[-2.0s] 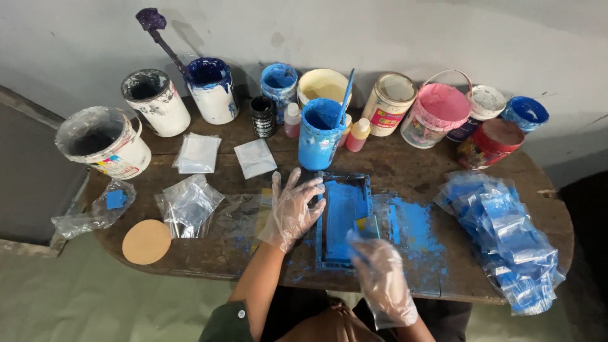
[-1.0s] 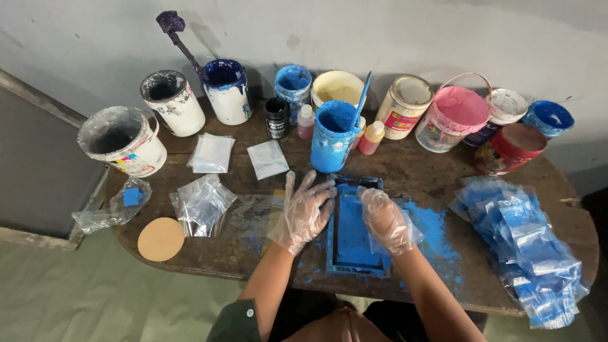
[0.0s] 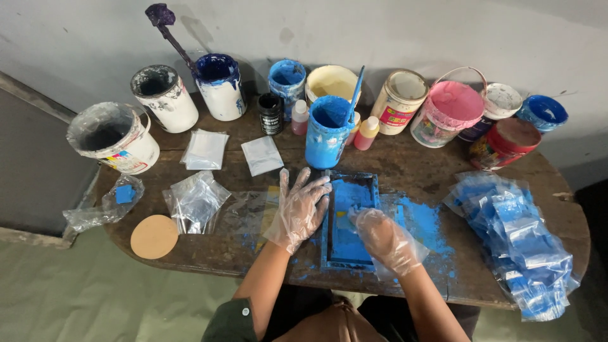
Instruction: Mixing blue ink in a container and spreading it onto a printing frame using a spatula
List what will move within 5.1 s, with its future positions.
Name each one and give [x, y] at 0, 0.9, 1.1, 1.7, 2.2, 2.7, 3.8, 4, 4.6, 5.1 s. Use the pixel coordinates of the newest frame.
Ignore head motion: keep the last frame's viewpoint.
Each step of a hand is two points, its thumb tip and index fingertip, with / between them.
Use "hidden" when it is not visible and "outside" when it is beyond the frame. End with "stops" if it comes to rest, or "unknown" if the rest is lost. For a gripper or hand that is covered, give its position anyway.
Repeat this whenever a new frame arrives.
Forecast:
small blue-inked printing frame: [351, 220] [351, 220] [351, 220] [351, 220] [351, 220] [349, 219] [359, 213] [364, 212] [379, 202] [333, 214]
small yellow and blue squeegee: [355, 219] [358, 248] [368, 236] [378, 244] [377, 255] stops
left hand: [328, 197]/[330, 189] [324, 196]/[329, 190] [324, 198]/[329, 190] [324, 198]/[329, 189] [297, 182]/[300, 169] [267, 180]/[258, 166] [288, 183]/[280, 161] [290, 184]/[279, 159] [286, 178]/[281, 163] [275, 172]/[273, 161]
right hand: [358, 230]/[360, 218] [374, 244]/[358, 240] [366, 234]/[368, 226] [384, 242]/[384, 237] [364, 256]/[359, 246] [348, 272]/[339, 261] [366, 262]/[360, 252] [373, 261]/[372, 250] [388, 248]/[381, 249] [342, 263]/[337, 264]

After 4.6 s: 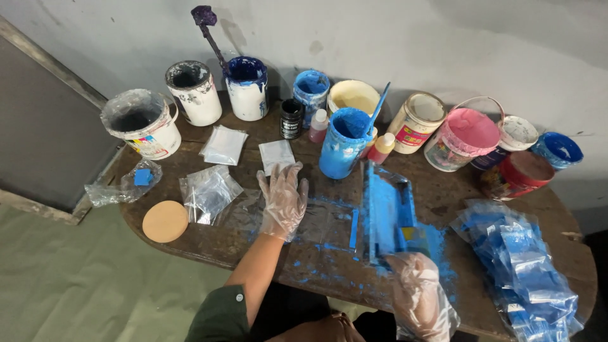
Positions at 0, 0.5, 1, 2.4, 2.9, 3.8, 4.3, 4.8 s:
small blue-inked printing frame: [389, 217] [342, 223] [334, 225] stops
small yellow and blue squeegee: [414, 238] [414, 238] [414, 238] [347, 240] [342, 225] [341, 204] [338, 215] [328, 240]
left hand: [303, 181]/[300, 165] [294, 173]/[294, 161] [307, 178]/[307, 172] [318, 191]/[316, 185] stops
right hand: [395, 263]/[387, 263] [345, 273]/[341, 273] [332, 267]/[331, 267] [351, 251]/[372, 227] [355, 236]/[345, 223] [347, 209]/[350, 213] [354, 224]/[353, 224] [348, 248]/[339, 242]

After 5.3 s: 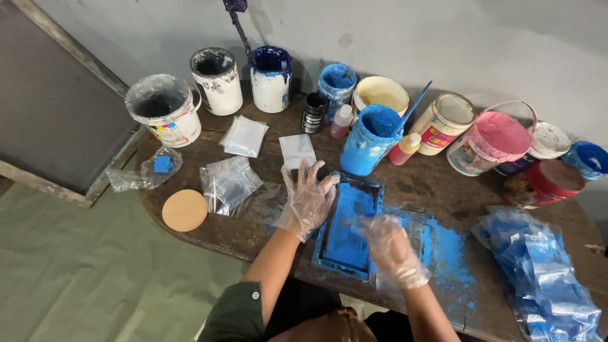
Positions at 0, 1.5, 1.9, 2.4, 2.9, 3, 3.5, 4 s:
small yellow and blue squeegee: [356, 225] [341, 202] [361, 193] [361, 192] [358, 202] [358, 207] [372, 226] [367, 225]
left hand: [331, 187]/[332, 182] [323, 194]/[332, 183] [321, 195]/[331, 184] [320, 196]/[330, 184] [320, 195]/[330, 183] [320, 194]/[330, 183] [328, 185]/[331, 179] [321, 185]/[332, 175]
right hand: [362, 244]/[363, 221] [343, 209]/[336, 208] [357, 201]/[359, 190] [363, 200]/[367, 201] [360, 208]/[368, 207] [363, 215]/[370, 210] [370, 224]/[372, 219] [371, 259]/[361, 256]

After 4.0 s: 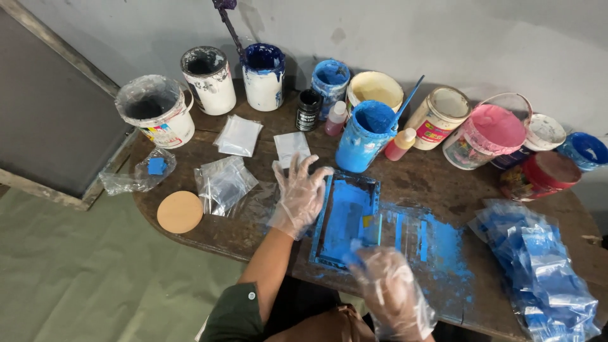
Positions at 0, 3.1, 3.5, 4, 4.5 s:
small yellow and blue squeegee: [371, 228] [371, 228] [349, 216] [344, 182] [334, 201]
left hand: [316, 182]/[327, 172] [316, 179]/[309, 169] [315, 182]/[313, 171] stops
right hand: [368, 255]/[358, 253] [352, 254]/[343, 248] [340, 220]/[349, 203] [348, 182]/[353, 180] [342, 212]/[340, 216]

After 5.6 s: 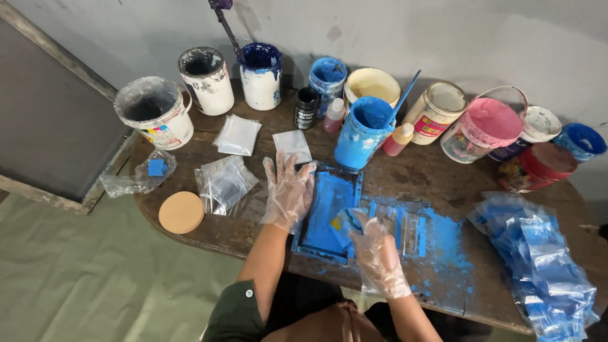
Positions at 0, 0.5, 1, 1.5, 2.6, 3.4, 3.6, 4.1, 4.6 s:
small blue-inked printing frame: [328, 212] [328, 212] [330, 212] [327, 212] [314, 207] [284, 197] [255, 196] [263, 210] [290, 222]
plastic bag strip with blue stripes: [397, 227] [397, 227] [399, 225] [394, 225] [386, 227] [371, 214] [390, 218] [478, 263] [463, 247]
left hand: [310, 177]/[314, 168] [312, 171]/[312, 171] [318, 190]/[309, 178] [314, 200]/[307, 178] [298, 193]/[290, 169] [263, 187]/[247, 168] [232, 187]/[213, 168] [240, 200]/[226, 183] [273, 208]/[263, 186]
right hand: [353, 229]/[353, 210] [376, 231]/[374, 222] [433, 226]/[444, 217] [428, 219]/[431, 220] [413, 221]/[425, 209] [410, 224]/[420, 210] [436, 238]/[444, 220] [541, 273]/[538, 275] [478, 233]/[479, 234]

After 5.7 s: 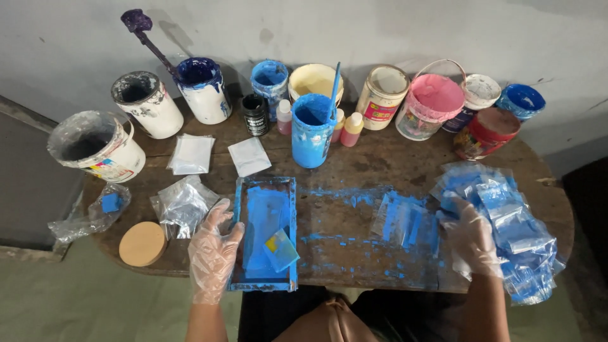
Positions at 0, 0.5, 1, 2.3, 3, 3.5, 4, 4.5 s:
small blue-inked printing frame: [263, 234] [262, 236] [262, 236] [142, 282] [139, 293] [163, 280] [240, 231] [250, 224]
plastic bag strip with blue stripes: [414, 223] [415, 225] [497, 190] [476, 195] stops
clear plastic bag strip: [259, 208] [259, 208] [259, 208] [259, 208] [248, 212] [271, 209] [355, 216] [368, 217]
left hand: [240, 224]/[227, 202] [239, 225]/[225, 206] [239, 225]/[226, 204] [102, 289]/[72, 273] [98, 300]/[80, 284] [129, 283]/[111, 267] [210, 223]/[197, 204] [225, 214]/[215, 196]
right hand: [451, 220]/[454, 199] [439, 221]/[439, 198] [548, 193]/[545, 180] [428, 209]/[433, 200] [280, 182]/[272, 180] [295, 189]/[289, 173] [410, 217]/[408, 197] [430, 218]/[427, 199]

